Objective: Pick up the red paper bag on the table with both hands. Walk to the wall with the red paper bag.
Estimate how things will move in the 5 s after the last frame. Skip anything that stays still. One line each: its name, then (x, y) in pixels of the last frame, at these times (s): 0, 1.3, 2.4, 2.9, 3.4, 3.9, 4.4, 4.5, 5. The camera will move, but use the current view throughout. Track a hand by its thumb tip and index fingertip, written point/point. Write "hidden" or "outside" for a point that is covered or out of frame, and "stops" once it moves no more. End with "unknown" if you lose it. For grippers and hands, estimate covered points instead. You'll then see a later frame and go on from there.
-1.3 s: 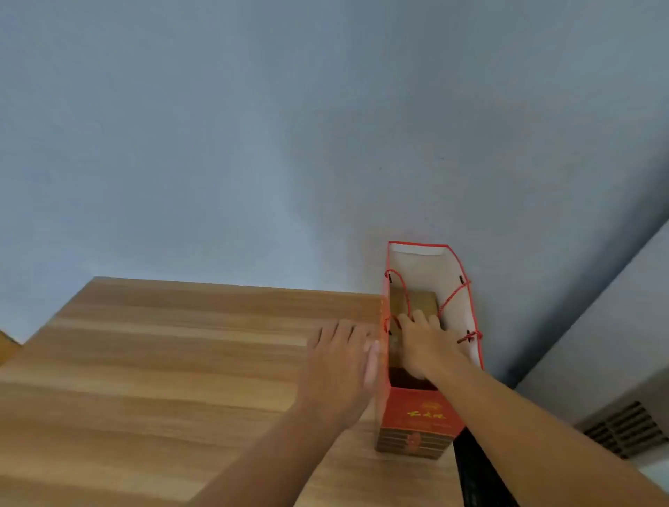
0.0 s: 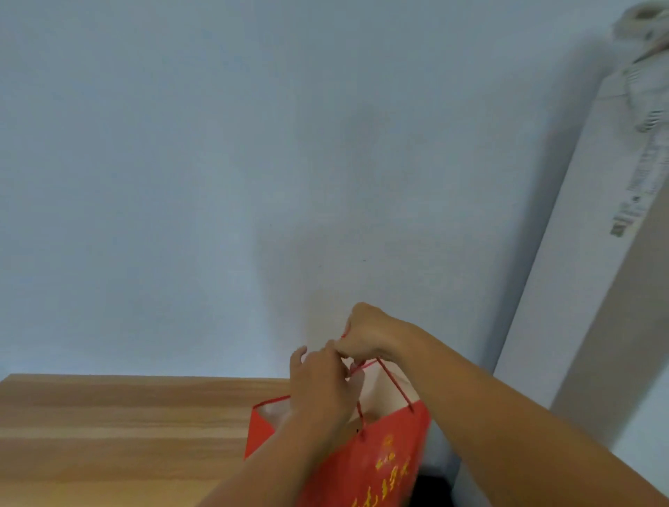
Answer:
red paper gift bag: (355, 460) outside hidden hidden hidden hidden outside outside outside
left hand: (357, 362)/(348, 358) outside unknown
right hand: (342, 349)/(352, 356) outside unknown

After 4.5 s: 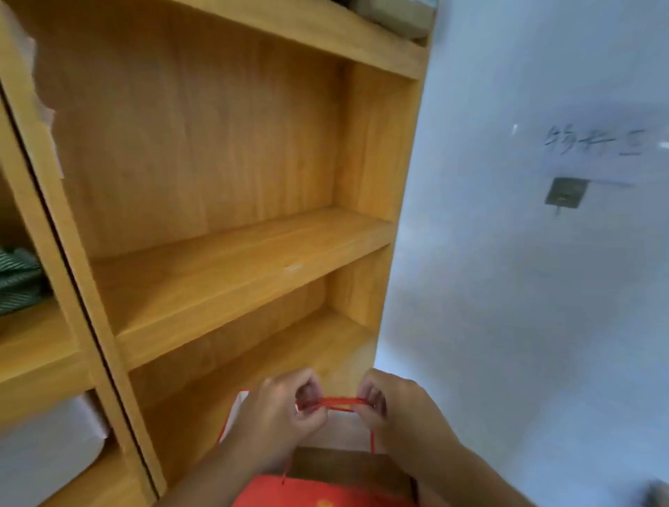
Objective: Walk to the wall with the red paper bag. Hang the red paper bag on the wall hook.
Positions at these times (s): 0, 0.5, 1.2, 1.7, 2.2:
red paper gift bag: (326, 487) (470, 471) (545, 346) (531, 268) (535, 265)
left hand: (321, 410)/(315, 401) (465, 357)/(460, 350) (569, 257)/(561, 252) (553, 210)/(551, 208) (553, 204)/(551, 202)
right hand: (358, 409)/(367, 404) (508, 359)/(509, 364) (581, 254)/(589, 256) (561, 216)/(568, 214) (566, 209)/(569, 209)

